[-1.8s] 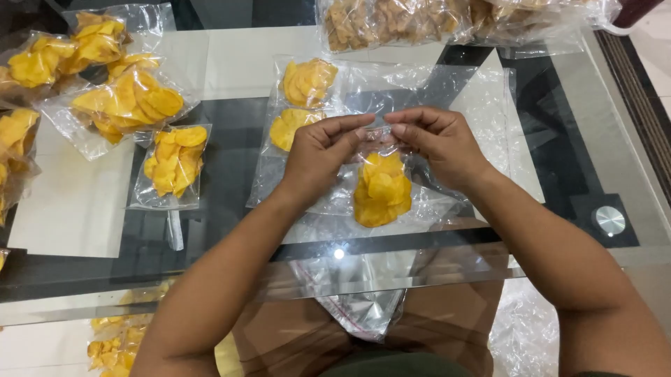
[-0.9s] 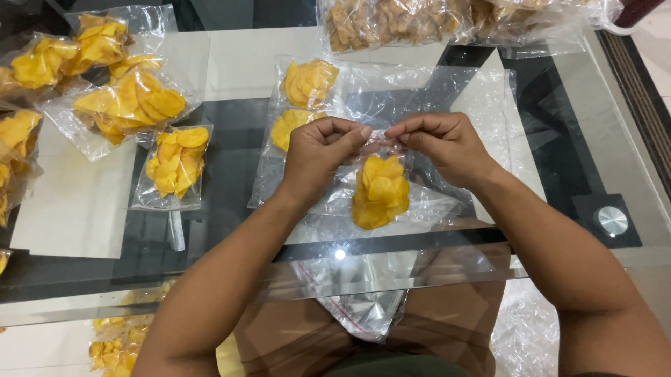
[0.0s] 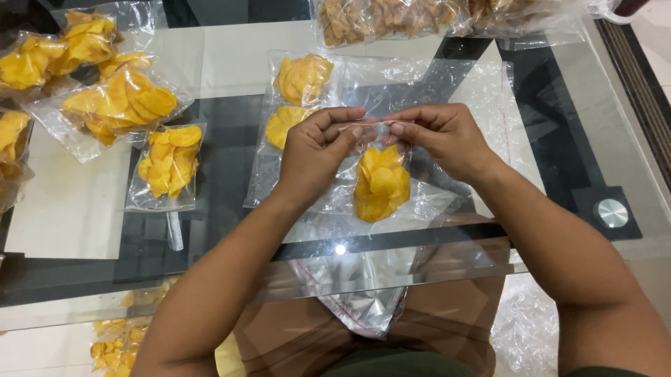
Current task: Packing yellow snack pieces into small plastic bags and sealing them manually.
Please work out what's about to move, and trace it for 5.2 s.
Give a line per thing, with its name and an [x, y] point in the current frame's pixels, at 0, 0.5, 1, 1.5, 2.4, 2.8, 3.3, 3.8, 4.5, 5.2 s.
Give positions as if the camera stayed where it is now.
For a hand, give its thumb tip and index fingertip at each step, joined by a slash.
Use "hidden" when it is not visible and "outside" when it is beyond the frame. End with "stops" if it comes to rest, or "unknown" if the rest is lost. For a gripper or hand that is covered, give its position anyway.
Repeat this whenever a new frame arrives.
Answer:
small clear packet of yellow chips: [382, 181] [382, 174] [380, 171] [375, 167] [365, 154] [334, 95] [336, 113] [371, 84] [567, 80] [495, 125]
left hand: [356, 130]/[360, 110] [355, 128]/[359, 121] [351, 134]/[360, 118] [337, 136]/[357, 124] [366, 143]/[363, 114] [334, 101]/[329, 68] [384, 132]/[392, 116] [395, 151]/[396, 106] [306, 101]/[303, 102] [394, 151]/[394, 123]
right hand: [395, 128]/[388, 118] [397, 124]/[389, 112] [399, 125]/[390, 110] [401, 125]/[392, 117] [400, 119]/[386, 128] [412, 127]/[410, 99] [400, 118]/[387, 129] [423, 100]/[417, 97] [609, 99]/[610, 102] [543, 125]/[539, 129]

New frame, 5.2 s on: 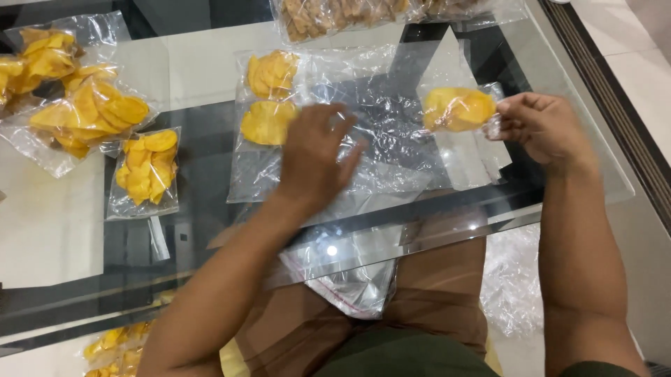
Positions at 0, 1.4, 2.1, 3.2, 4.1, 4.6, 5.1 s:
small clear packet of yellow chips: [459, 109] [304, 167] [288, 174] hidden [297, 164] stops
small clear packet of yellow chips: [147, 169] [147, 169] [147, 169] [147, 169] [147, 169] [115, 178] [169, 154]
large clear plastic bag: [365, 119] [352, 146] [364, 159] [376, 109] [360, 100] stops
left hand: [360, 144]/[355, 115] [421, 212]/[449, 193] [307, 185]/[288, 128] [330, 149]/[304, 108] [330, 105]/[303, 64] [164, 129]/[148, 118] [210, 109]/[214, 97]
right hand: [504, 105]/[501, 109] [378, 160]/[360, 150] [334, 183]/[331, 182] [443, 47]/[431, 36] [499, 2]/[499, 3] [499, 7]/[493, 5] [504, 2]/outside

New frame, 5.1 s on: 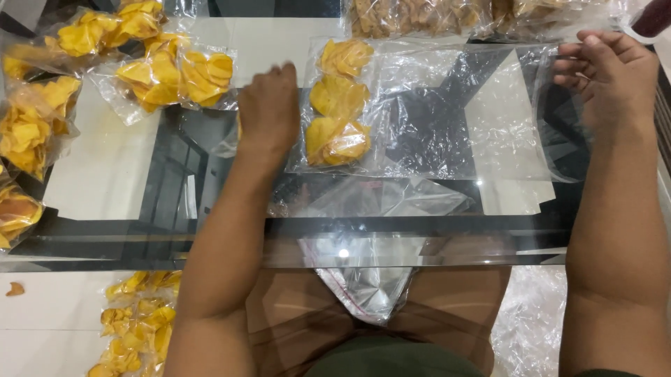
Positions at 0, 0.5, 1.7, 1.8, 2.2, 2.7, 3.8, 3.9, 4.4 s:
small clear packet of yellow chips: [241, 126] [256, 55] [399, 143] [402, 148] [399, 156] [401, 162] [405, 163] [405, 165] [404, 171]
large clear plastic bag: [426, 109] [440, 116] stops
left hand: [278, 93]/[284, 83] [219, 44]/[221, 19] [389, 109]/[388, 97] [387, 116]/[386, 102] [390, 122]/[388, 117] [385, 116]/[390, 102] [369, 118]/[387, 106] [369, 117]/[391, 107] [386, 124]/[385, 115]
right hand: [589, 37]/[585, 34] [666, 18]/[660, 10] [407, 111]/[406, 100] [404, 113]/[404, 104] [405, 116]/[405, 103] [404, 114]/[402, 100] [417, 113]/[410, 101] [415, 115]/[408, 104] [410, 121]/[402, 114]

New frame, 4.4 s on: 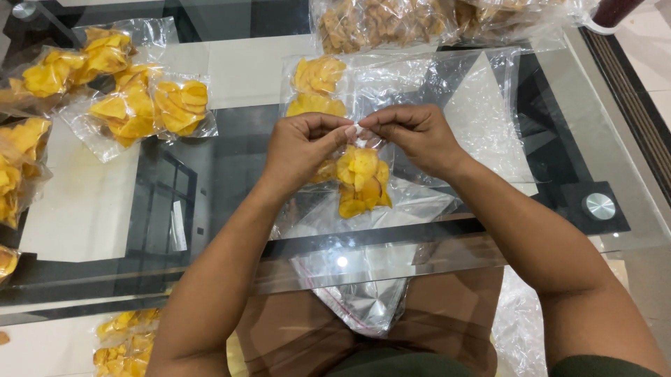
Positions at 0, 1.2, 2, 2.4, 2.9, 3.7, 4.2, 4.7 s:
small clear packet of yellow chips: [363, 178] [363, 172] [361, 160] [360, 156] [357, 156] [356, 153] [360, 155] [343, 116]
left hand: [349, 132]/[348, 124] [338, 135]/[349, 117] [341, 124]/[346, 102] [340, 124]/[345, 108] [331, 120]/[339, 116] [338, 119]/[338, 107] [346, 123]/[343, 106] [310, 97]/[307, 82]
right hand: [374, 126]/[364, 120] [376, 129]/[368, 114] [382, 118]/[373, 112] [383, 119]/[372, 114] [382, 116]/[369, 119] [385, 106]/[373, 83] [374, 122]/[370, 107] [398, 99]/[405, 80]

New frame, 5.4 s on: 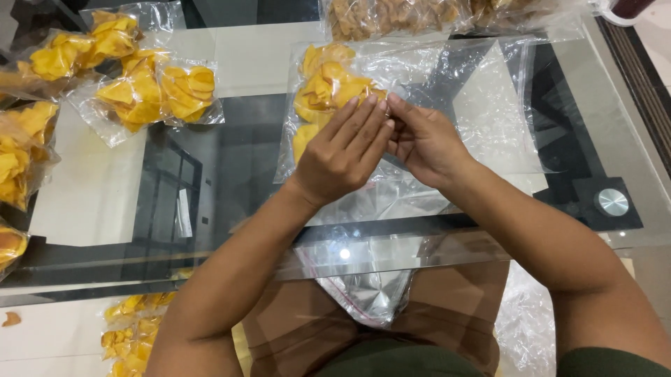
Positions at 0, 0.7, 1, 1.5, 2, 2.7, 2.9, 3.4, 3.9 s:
small clear packet of yellow chips: [338, 91] [531, 12] [584, 30] [541, 82] [458, 120] [395, 113] [391, 118] [389, 109] [383, 92]
large clear plastic bag: [413, 109] [413, 109] [413, 109] [413, 109] [420, 118] [413, 123] stops
left hand: [387, 129]/[390, 119] [323, 85]/[313, 64] [335, 110]/[315, 77] [339, 116]/[317, 80] [349, 123]/[325, 86] [352, 147]/[328, 86] stops
right hand: [399, 100]/[385, 118] outside/[556, 1] [643, 24]/[625, 37] [579, 63]/[580, 68] [486, 96]/[481, 96] [421, 87]/[426, 83] [412, 98]/[410, 88] [404, 141]/[399, 76] [390, 138]/[387, 93]

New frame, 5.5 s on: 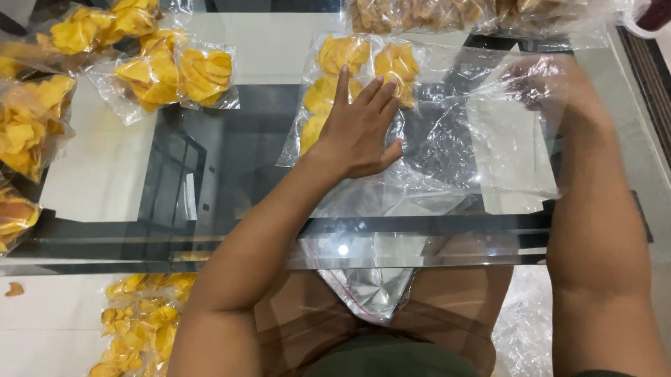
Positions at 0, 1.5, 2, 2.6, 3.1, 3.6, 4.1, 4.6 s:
small clear packet of broad yellow chips: [206, 75] [223, 61] [312, 59] [410, 109] [407, 131] [414, 141] [417, 144] [425, 93]
left hand: [399, 143]/[391, 98] [235, 69]/[207, 48] [289, 65]/[308, 52] [403, 132]/[404, 107] [399, 98]/[401, 97] [398, 89]/[404, 111] [401, 95]/[401, 92] [412, 92]/[412, 81]
right hand: [520, 72]/[509, 72] [570, 44]/[568, 49] [635, 5]/[622, 10] [430, 86]/[429, 76] [422, 110]/[420, 104] [429, 98]/[427, 100] [446, 92]/[439, 91] [466, 86]/[462, 80]

